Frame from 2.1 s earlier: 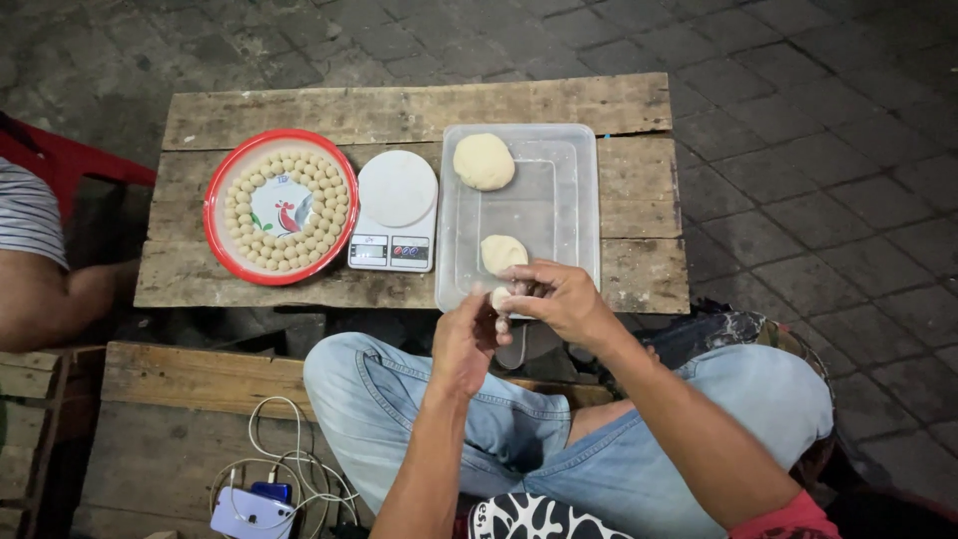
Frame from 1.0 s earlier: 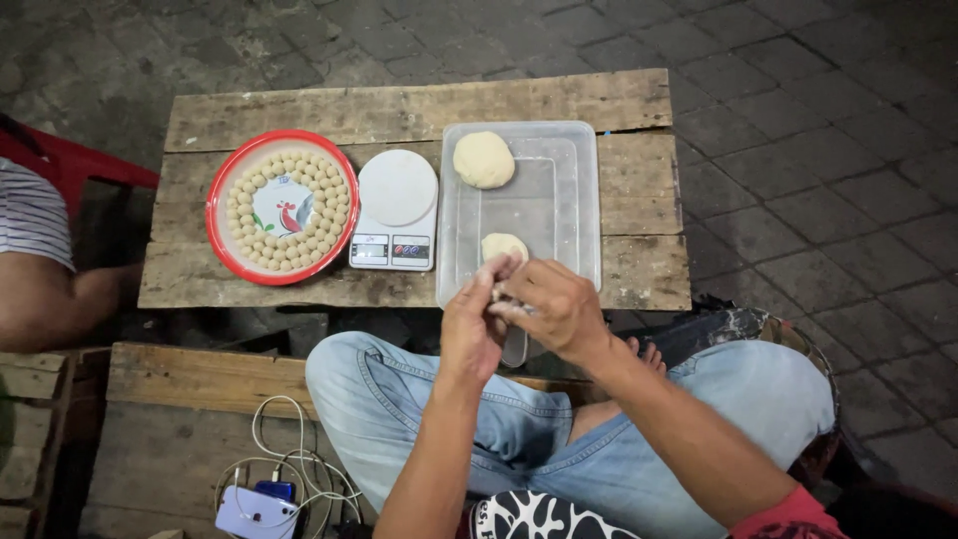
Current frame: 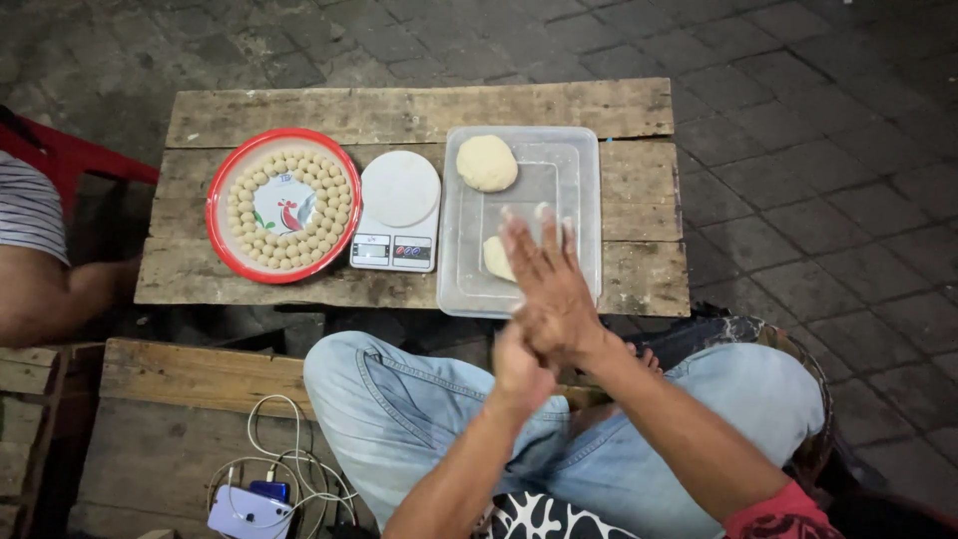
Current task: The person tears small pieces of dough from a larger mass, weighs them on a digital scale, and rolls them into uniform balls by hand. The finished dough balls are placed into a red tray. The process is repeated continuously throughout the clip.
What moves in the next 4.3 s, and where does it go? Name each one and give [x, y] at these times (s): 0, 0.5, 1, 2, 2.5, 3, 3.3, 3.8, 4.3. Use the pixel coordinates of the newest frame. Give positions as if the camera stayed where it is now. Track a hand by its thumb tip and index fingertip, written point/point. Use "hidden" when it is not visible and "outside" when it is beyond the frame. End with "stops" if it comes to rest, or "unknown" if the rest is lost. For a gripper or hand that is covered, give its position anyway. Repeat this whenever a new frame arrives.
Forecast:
left hand: [542, 329]/[571, 318] [545, 313]/[542, 299] [489, 277]/[523, 249] [512, 272]/[534, 256] [512, 261]/[538, 250] [423, 255]/[419, 247] [289, 203]/[284, 195] [276, 186]/[266, 182] [406, 245]/[387, 215]
right hand: [526, 307]/[514, 238] [479, 360]/[460, 288] [498, 305]/[488, 237] [492, 306]/[476, 242] [500, 312]/[482, 245] [648, 223]/[593, 205] [613, 220]/[567, 218] [602, 215]/[565, 212] [528, 268]/[544, 240]

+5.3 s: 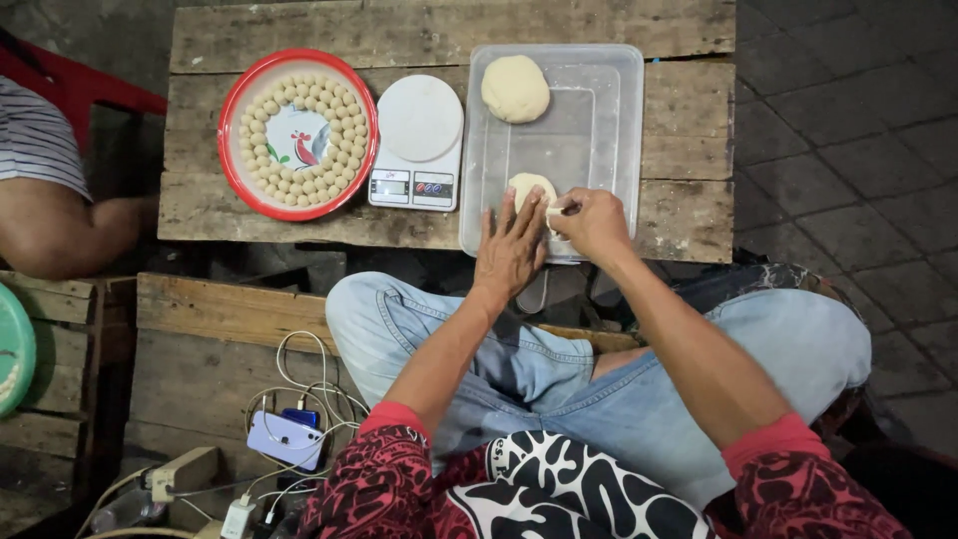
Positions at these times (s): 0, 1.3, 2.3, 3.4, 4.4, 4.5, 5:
small dough ball: [554, 219] [560, 180] hidden hidden [541, 213] [533, 221] [529, 234]
left hand: [541, 244]/[546, 203] [559, 192]/[553, 168] [426, 114]/[420, 105] [435, 138]/[430, 134] [543, 227]/[527, 194] [526, 228]/[518, 210] [515, 225]/[530, 220]
right hand: [550, 221]/[557, 205] [607, 166]/[570, 173] [623, 157]/[603, 155] [605, 178]/[600, 150] [563, 214]/[553, 204] [557, 215]/[546, 210] [541, 232]/[539, 205]

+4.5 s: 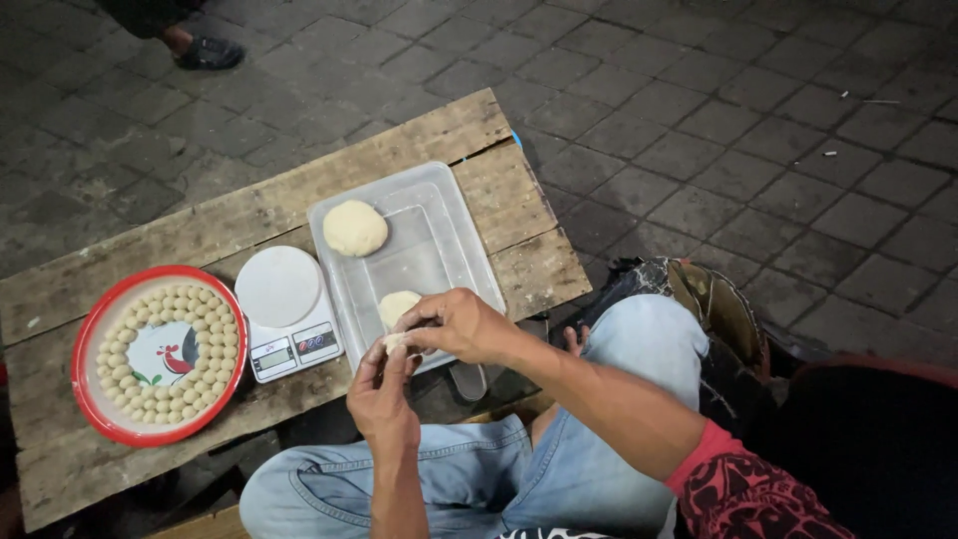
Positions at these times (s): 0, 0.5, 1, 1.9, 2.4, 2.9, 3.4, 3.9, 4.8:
small dough ball: [395, 343] [397, 356] [387, 349] [388, 337] [394, 354] [378, 344] [401, 369] [373, 425] hidden
left hand: [397, 349]/[386, 335] [385, 351]/[399, 339] [381, 352]/[390, 340] [380, 338]/[398, 345] [383, 349]/[392, 349] [377, 342]/[376, 329] [388, 360]/[400, 365] [386, 419]/[375, 389] [290, 507]/[278, 438]
right hand: [404, 335]/[397, 332] [399, 354]/[392, 329] [384, 366]/[383, 351] [390, 351]/[386, 337] [397, 356]/[392, 335] [387, 357]/[382, 332] [398, 375]/[393, 345] [377, 449]/[374, 421] outside

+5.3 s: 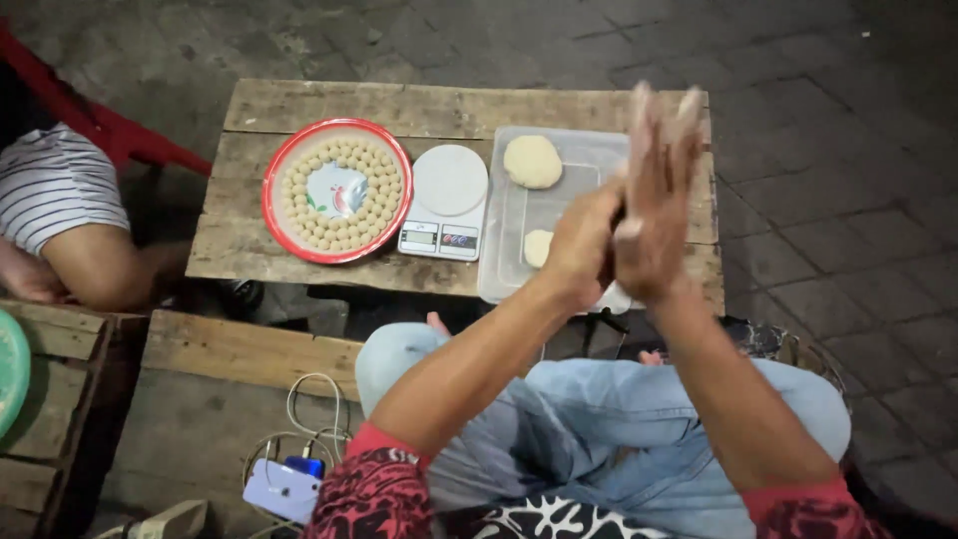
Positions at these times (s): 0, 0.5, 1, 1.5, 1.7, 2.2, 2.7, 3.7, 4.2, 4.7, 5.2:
left hand: [624, 194]/[633, 191] [580, 214]/[595, 208] [563, 213]/[580, 216] [554, 233]/[566, 235] [554, 225]/[564, 228] [559, 230]/[564, 228] [549, 211]/[552, 199] [312, 170]/[309, 167] [319, 173]/[310, 163] [536, 235]/[546, 216] [545, 265]/[559, 232]
right hand: [611, 245]/[623, 124] [557, 230]/[556, 169] [552, 247]/[553, 190] [541, 232]/[535, 176] [545, 228]/[537, 177] [554, 212]/[548, 172] [559, 196]/[559, 166] [567, 187]/[565, 170] [570, 192]/[566, 182] [562, 273]/[574, 241] [557, 260]/[569, 244]

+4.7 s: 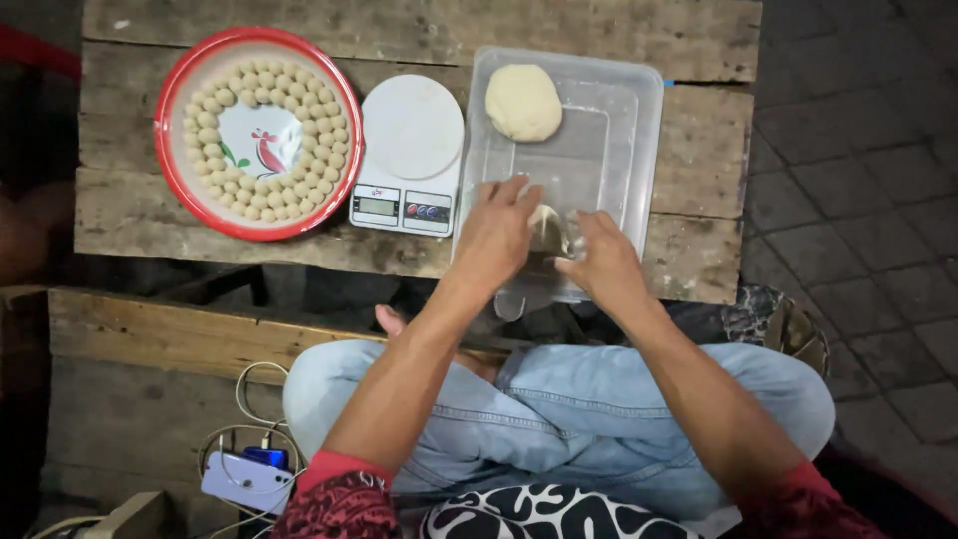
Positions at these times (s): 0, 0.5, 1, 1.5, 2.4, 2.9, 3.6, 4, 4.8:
small dough piece: hidden [566, 227] [572, 214] [570, 213] [604, 197] [598, 166] [564, 176] [582, 184] [621, 164]
left hand: [527, 218]/[540, 193] [535, 246]/[554, 205] [540, 228]/[560, 201] [560, 235]/[561, 207] [552, 226]/[554, 208] [566, 219]/[541, 157] [552, 185]/[547, 166] [570, 198]/[569, 188] [537, 225]/[538, 216]
right hand: [555, 259]/[572, 219] [550, 240]/[565, 217] [563, 221]/[568, 204] [567, 219]/[575, 199] [607, 197]/[613, 181] [651, 174]/[619, 153] [588, 198]/[597, 154] [575, 203]/[591, 175] [623, 171]/[629, 153]

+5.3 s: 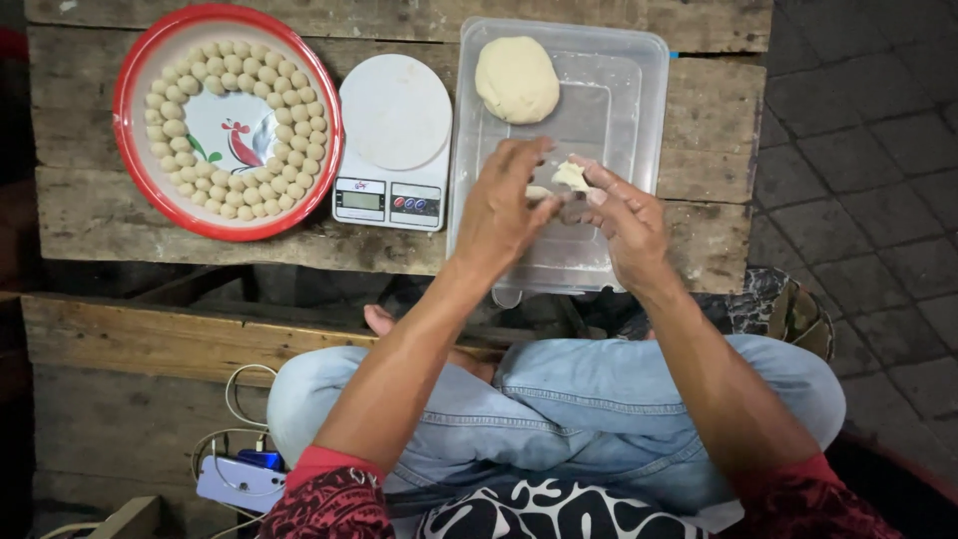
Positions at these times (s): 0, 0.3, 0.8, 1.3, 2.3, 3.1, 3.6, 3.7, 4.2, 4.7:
small dough piece: [570, 177] [554, 175] [475, 137] [452, 134] [413, 129] [577, 180] [594, 176] [586, 178] [582, 173] [574, 171]
left hand: [561, 198]/[551, 150] [556, 179]/[548, 157] [491, 141]/[473, 137] [403, 130]/[398, 112] [421, 137]/[397, 126] [567, 183]/[566, 170] [580, 167]/[578, 171] [593, 187]/[583, 172] [586, 180]/[581, 163] [577, 171]/[571, 165]
right hand: [596, 192]/[588, 159] [577, 205]/[576, 155] [572, 207]/[598, 142] [570, 204]/[576, 160] [574, 196]/[574, 172] [588, 185]/[591, 171] [598, 182]/[605, 170] [597, 181]/[607, 164] [591, 178]/[605, 171] [580, 191]/[581, 182]

